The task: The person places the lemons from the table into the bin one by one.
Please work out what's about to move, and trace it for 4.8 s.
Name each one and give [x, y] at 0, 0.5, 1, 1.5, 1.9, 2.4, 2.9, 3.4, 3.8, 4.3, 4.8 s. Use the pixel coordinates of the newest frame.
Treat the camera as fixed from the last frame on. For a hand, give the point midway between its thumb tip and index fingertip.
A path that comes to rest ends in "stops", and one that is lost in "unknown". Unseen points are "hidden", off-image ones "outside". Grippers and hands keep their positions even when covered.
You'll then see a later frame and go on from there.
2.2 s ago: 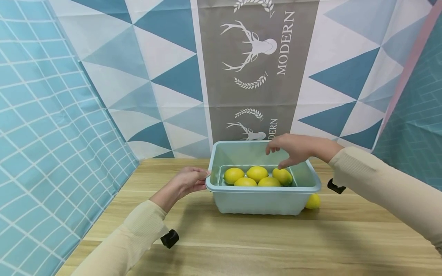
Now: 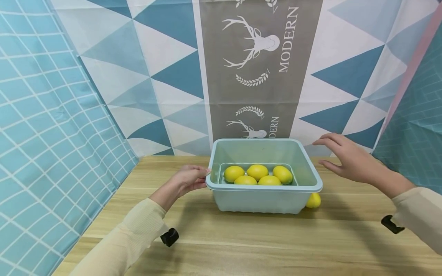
yellow lemon: [314, 200] [314, 200] [314, 200] [314, 200] [314, 200] [319, 203] [326, 211] [325, 213] [332, 219] [335, 224] [332, 224]
right hand: [315, 154] [328, 164] [315, 186] [311, 197] [311, 199] [315, 202] [318, 215] [317, 217] [319, 225] [327, 231] [325, 231]

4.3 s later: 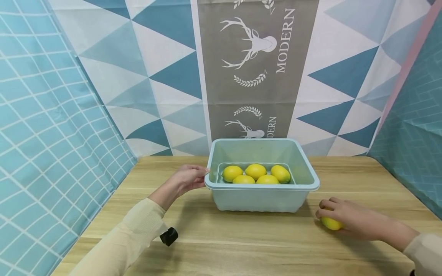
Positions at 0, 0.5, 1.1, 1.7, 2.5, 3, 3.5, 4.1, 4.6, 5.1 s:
yellow lemon: [331, 222] [329, 222] [319, 225] [307, 224] [310, 218] [309, 215] [303, 211] [299, 201] [299, 183] [293, 165]
right hand: [324, 229] [322, 229] [312, 233] [304, 235] [308, 229] [305, 227] [299, 223] [297, 214] [295, 196] [289, 175]

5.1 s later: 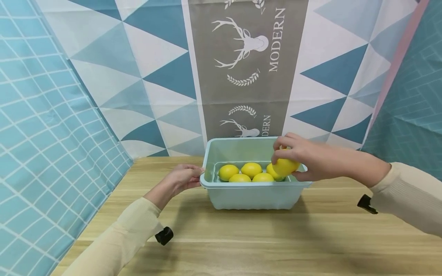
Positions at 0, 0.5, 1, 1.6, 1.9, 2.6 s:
yellow lemon: [285, 163] [279, 154] [273, 148] [261, 145] [256, 150] [252, 169]
right hand: [282, 173] [276, 162] [268, 154] [255, 151] [251, 156] [257, 157]

